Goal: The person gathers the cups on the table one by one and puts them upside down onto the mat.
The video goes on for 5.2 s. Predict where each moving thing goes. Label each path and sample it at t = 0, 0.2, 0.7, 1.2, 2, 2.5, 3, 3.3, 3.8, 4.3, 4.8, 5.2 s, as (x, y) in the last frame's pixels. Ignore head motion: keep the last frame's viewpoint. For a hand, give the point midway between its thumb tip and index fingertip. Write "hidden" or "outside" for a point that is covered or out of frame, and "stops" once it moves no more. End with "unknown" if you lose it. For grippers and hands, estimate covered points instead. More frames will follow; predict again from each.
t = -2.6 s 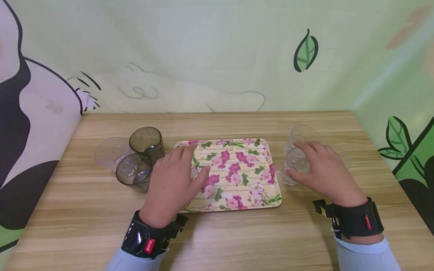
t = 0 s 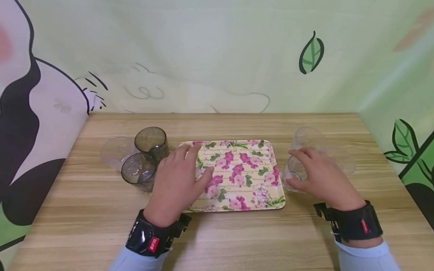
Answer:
clear faceted glass cup: (297, 172) (297, 172) (294, 163) (285, 159) (273, 157) (264, 157) (258, 158) (255, 157) (247, 159) (241, 161) (238, 164) (236, 166)
right hand: (280, 164) (279, 165) (280, 158) (275, 155) (266, 155) (260, 156) (255, 156) (252, 155) (248, 156) (243, 159) (241, 159) (239, 162)

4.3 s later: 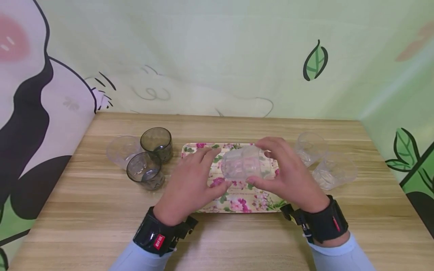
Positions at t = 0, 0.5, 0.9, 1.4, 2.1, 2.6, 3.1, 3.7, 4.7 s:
clear faceted glass cup: (244, 163) (241, 165) (240, 168) (239, 171) (240, 172) (240, 172) (233, 171) (218, 165) (208, 159)
left hand: (222, 163) (223, 164) (223, 166) (225, 169) (225, 170) (226, 171) (225, 169) (217, 160) (211, 154)
right hand: (247, 161) (244, 161) (242, 164) (240, 167) (241, 170) (243, 171) (249, 162) stops

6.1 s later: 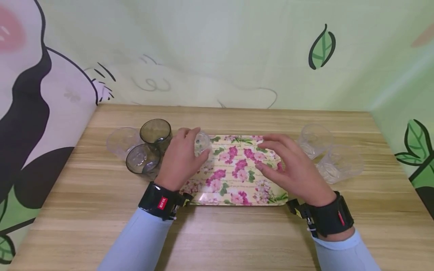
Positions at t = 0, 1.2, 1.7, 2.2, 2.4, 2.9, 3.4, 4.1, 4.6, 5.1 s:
right hand: (253, 156) (253, 156) (255, 149) (259, 149) (261, 148) (263, 147) (263, 147) (272, 143) (281, 141) (291, 143)

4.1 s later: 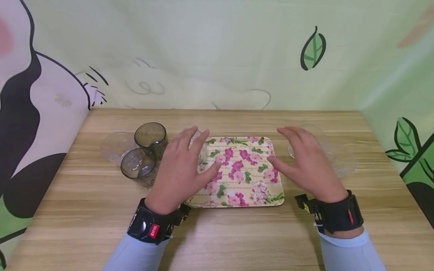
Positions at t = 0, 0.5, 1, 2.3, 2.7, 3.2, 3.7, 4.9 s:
clear faceted glass cup: (335, 163) (335, 163) (335, 163) (335, 163) (335, 163) (335, 163) (330, 164) (322, 163)
right hand: (268, 144) (276, 142) (285, 143) (313, 149) (315, 149) (313, 150) (312, 152) (310, 153)

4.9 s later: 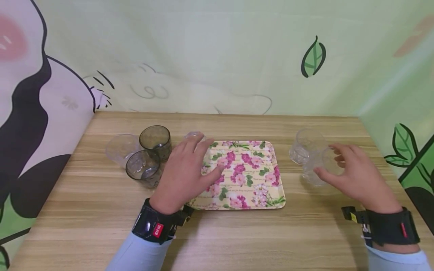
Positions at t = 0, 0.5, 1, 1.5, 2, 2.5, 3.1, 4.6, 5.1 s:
clear faceted glass cup: (323, 166) (309, 163) (298, 158) (288, 155) (280, 154) (267, 154) (257, 158) (243, 166) (241, 167)
left hand: (215, 152) (215, 152) (216, 152) (217, 153) (221, 156) (222, 158) (224, 159) (231, 166) (230, 167)
right hand: (311, 157) (300, 155) (289, 150) (281, 148) (274, 147) (262, 148) (251, 154) (240, 159) (240, 160)

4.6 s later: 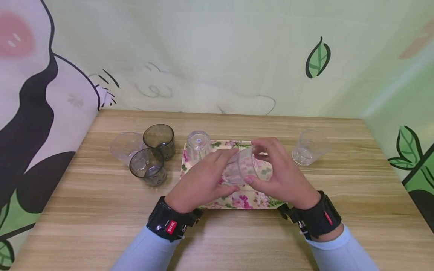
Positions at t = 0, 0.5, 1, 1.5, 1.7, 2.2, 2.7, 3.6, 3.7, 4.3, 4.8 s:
clear faceted glass cup: (246, 166) (245, 167) (245, 167) (244, 166) (243, 166) (242, 163) (241, 161) (233, 163) (232, 163) stops
left hand: (234, 166) (233, 166) (232, 166) (230, 165) (230, 165) (230, 163) (231, 159) stops
right hand: (244, 159) (243, 160) (242, 161) (243, 160) (244, 160) (246, 158) (249, 157) (258, 154) (261, 153) stops

